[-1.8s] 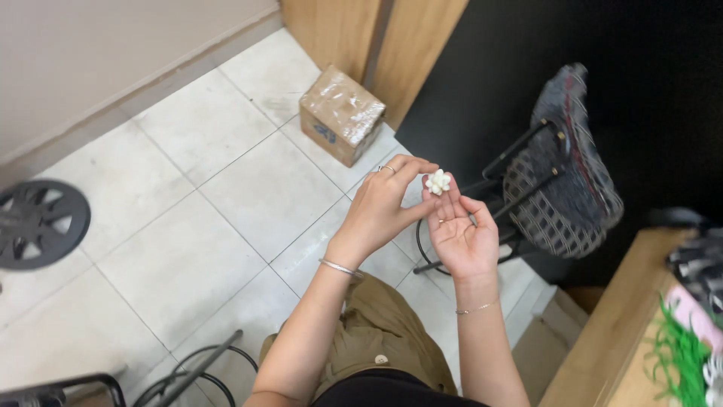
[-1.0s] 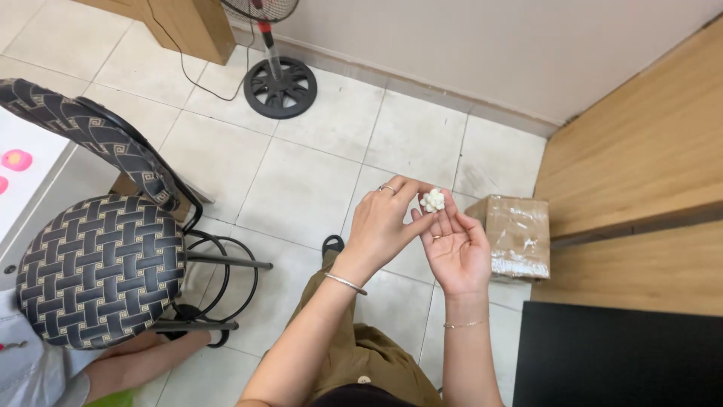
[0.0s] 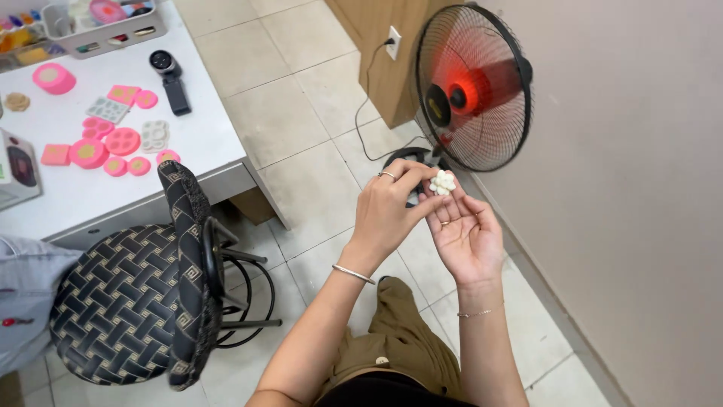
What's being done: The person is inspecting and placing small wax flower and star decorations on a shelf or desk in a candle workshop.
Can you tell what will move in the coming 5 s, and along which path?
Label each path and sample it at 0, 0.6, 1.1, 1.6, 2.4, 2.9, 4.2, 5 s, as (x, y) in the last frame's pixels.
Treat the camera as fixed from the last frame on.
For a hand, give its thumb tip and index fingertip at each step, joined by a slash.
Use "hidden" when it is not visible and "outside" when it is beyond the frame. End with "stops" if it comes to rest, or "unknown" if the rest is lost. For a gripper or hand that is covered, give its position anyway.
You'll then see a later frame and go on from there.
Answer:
small white wax flower: (443, 182) (388, 64) outside outside outside outside outside outside
left hand: (445, 199)/(432, 176) (391, 65)/(380, 49) outside outside outside outside outside outside
right hand: (469, 198)/(448, 177) (409, 71)/(390, 62) outside outside outside outside outside outside

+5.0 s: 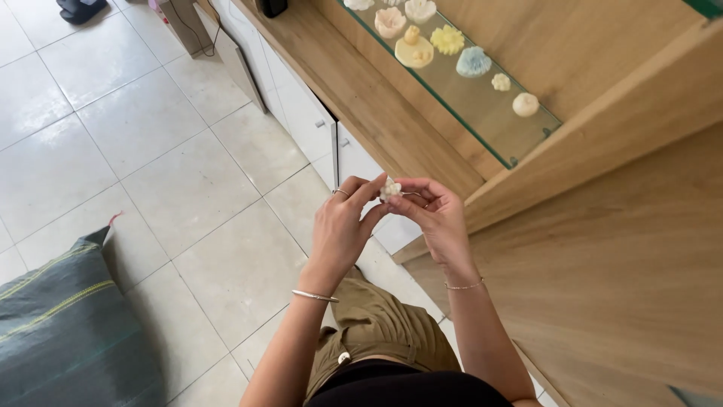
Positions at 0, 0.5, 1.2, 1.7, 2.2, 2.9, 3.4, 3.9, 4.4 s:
small white wax flower: (391, 190) (433, 106) (437, 73) (440, 73) (440, 73) hidden hidden hidden hidden
left hand: (387, 205)/(385, 177) (403, 126)/(403, 98) (370, 88)/(376, 86) (370, 103)/(377, 104) (398, 138)/(406, 143) outside outside outside outside
right hand: (396, 199)/(398, 183) (431, 110)/(441, 99) (431, 77)/(446, 71) (429, 74)/(453, 69) (430, 153)/(445, 151) outside outside outside outside

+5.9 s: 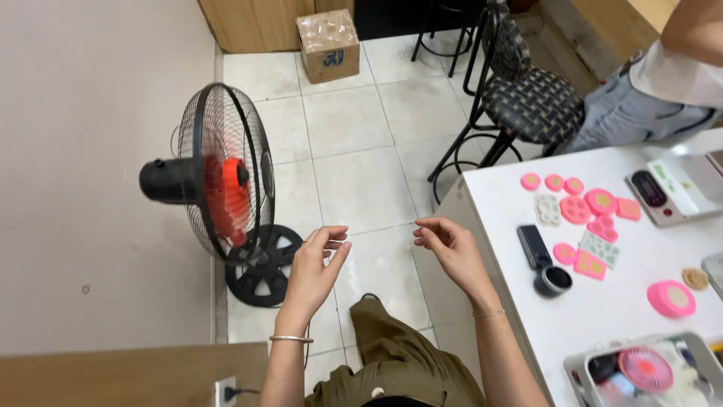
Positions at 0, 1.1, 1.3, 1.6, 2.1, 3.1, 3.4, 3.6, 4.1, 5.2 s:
left hand: (347, 244)/(345, 231) outside outside outside outside outside outside outside outside outside
right hand: (426, 229)/(417, 224) outside outside outside outside outside outside outside outside outside

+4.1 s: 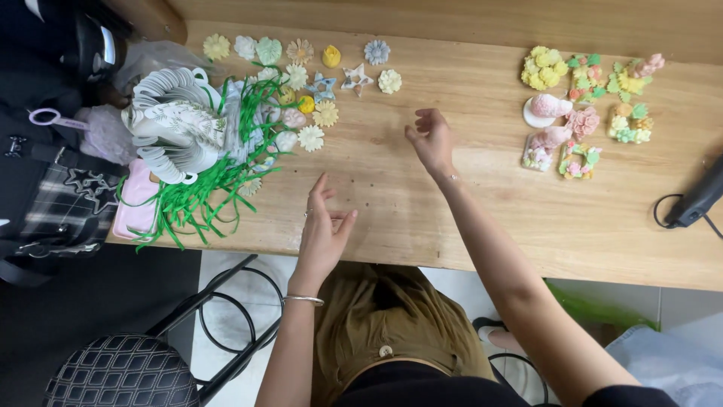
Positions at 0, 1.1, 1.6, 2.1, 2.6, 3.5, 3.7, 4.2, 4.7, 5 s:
large cream wax flower: (390, 81) (405, 103) (432, 126) (460, 111) (513, 131) (464, 108) (482, 113) (457, 122) (446, 127) (455, 142)
left hand: (354, 212)/(322, 175) (361, 185)/(341, 143) (429, 167)/(442, 96) (469, 145)/(460, 84) (507, 161)/(519, 138) (443, 107)/(456, 77) (446, 107)/(472, 97) (413, 80)/(495, 93) (446, 86)/(500, 54) (456, 100)/(510, 64)
right hand: (409, 125)/(417, 113) (396, 120)/(414, 95) (421, 153)/(444, 99) (489, 129)/(488, 83) (530, 153)/(528, 110) (497, 173)/(485, 115) (496, 180)/(509, 119) (440, 194)/(474, 140) (518, 194)/(558, 145) (564, 159)/(564, 99)

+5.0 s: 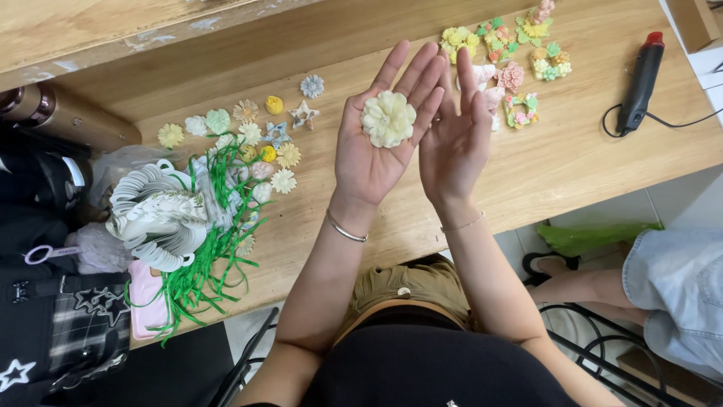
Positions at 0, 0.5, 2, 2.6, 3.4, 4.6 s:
large cream wax flower: (389, 119) (411, 146) outside outside outside outside
left hand: (376, 86)/(407, 41) (390, 120)/(410, 88) outside outside outside outside
right hand: (482, 98)/(464, 52) (445, 100)/(404, 69) outside outside outside outside

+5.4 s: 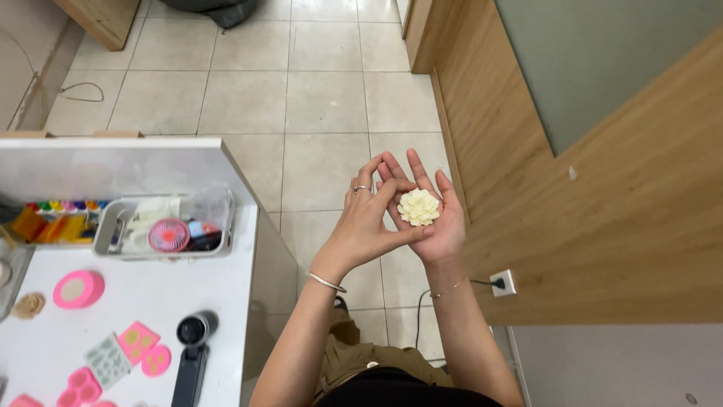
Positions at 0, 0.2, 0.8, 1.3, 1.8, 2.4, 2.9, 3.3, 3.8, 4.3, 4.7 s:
large cream wax flower: (419, 208) (404, 133) outside outside outside outside outside outside outside outside outside
left hand: (426, 237)/(412, 192) (411, 155)/(395, 117) outside outside outside outside outside outside outside outside outside
right hand: (440, 173)/(409, 150) (427, 103)/(400, 81) outside outside outside outside outside outside outside outside outside

